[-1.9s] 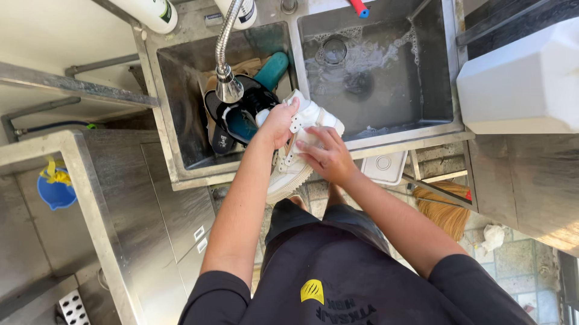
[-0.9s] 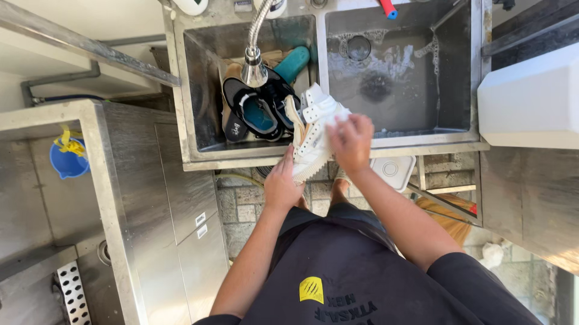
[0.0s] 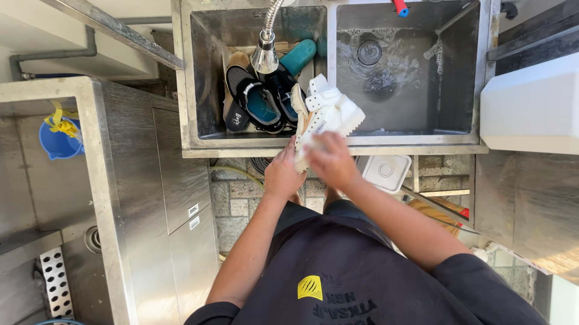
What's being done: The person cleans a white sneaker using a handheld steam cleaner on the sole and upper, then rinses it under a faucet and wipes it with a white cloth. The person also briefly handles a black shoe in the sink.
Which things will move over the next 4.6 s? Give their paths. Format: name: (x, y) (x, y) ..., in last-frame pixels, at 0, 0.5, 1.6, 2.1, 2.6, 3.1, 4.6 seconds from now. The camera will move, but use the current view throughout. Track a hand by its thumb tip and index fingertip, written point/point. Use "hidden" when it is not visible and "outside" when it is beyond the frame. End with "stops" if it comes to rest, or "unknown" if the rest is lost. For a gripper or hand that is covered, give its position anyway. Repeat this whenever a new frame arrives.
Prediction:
white high-top sneaker: (324, 119) (326, 130) (355, 130) (354, 137) (342, 145) (339, 146) (334, 147)
small white sponge: (312, 143) (340, 136) (302, 144) (301, 141) (337, 135) (380, 120) (374, 124)
left hand: (306, 172)/(292, 135) (302, 174)/(293, 149) (324, 179)/(289, 131) (318, 183)/(285, 128) (315, 190)/(287, 136) (296, 179)/(309, 160) (307, 165)/(292, 147)
right hand: (314, 151)/(313, 144) (331, 145)/(333, 134) (306, 160)/(303, 152) (303, 153)/(303, 146) (332, 146)/(335, 139) (380, 124)/(383, 121) (362, 129)/(369, 121)

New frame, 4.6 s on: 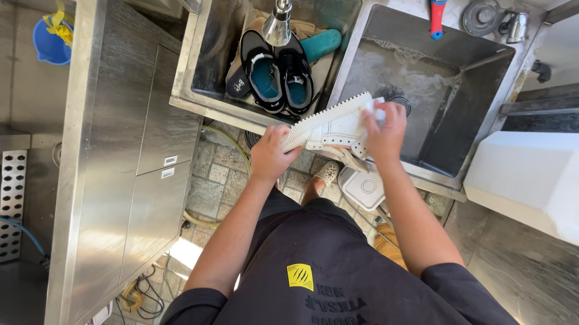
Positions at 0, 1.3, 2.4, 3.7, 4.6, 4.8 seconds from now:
white high-top sneaker: (333, 131) (328, 121) (318, 101) (304, 108) (305, 98) (269, 92)
small white sponge: (378, 110) (373, 115) (354, 126) (359, 129) (377, 140) (372, 139)
left hand: (301, 145)/(288, 124) (298, 147)/(289, 118) (319, 137)/(310, 95) (307, 151)/(277, 119) (310, 152)/(286, 114) (287, 136)/(266, 113)
right hand: (365, 113)/(374, 106) (371, 121)/(373, 117) (350, 128)/(351, 131) (353, 141)/(366, 127) (393, 131)/(376, 123) (378, 132)/(371, 123)

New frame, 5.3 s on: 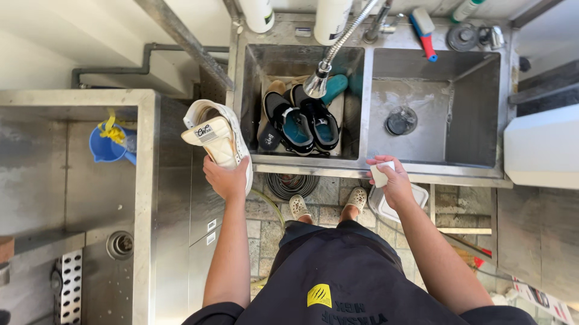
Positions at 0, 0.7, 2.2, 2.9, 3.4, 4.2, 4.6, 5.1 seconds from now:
white high-top sneaker: (219, 140) (204, 164) stops
small white sponge: (382, 173) (434, 134) hidden hidden hidden (459, 66) (471, 59) (467, 72)
chrome flexible faucet sprayer: (317, 83) (317, 83) (317, 83) (317, 83) (317, 83) (317, 83) (317, 83) (543, 37)
left hand: (247, 158)/(208, 155) (306, 123)/(278, 98) (413, 44)/(408, 18) (453, 42)/(454, 35) (461, 57)/(452, 52) (460, 62)/(454, 51) (452, 56)/(449, 43) (516, 57)/(510, 27)
right hand: (380, 165)/(379, 160) (445, 114)/(437, 122) (474, 10)/(459, 26) (458, 49)/(454, 36) (467, 43)/(442, 48) (473, 47)/(455, 45) (476, 47)/(471, 38) (494, 30)/(468, 42)

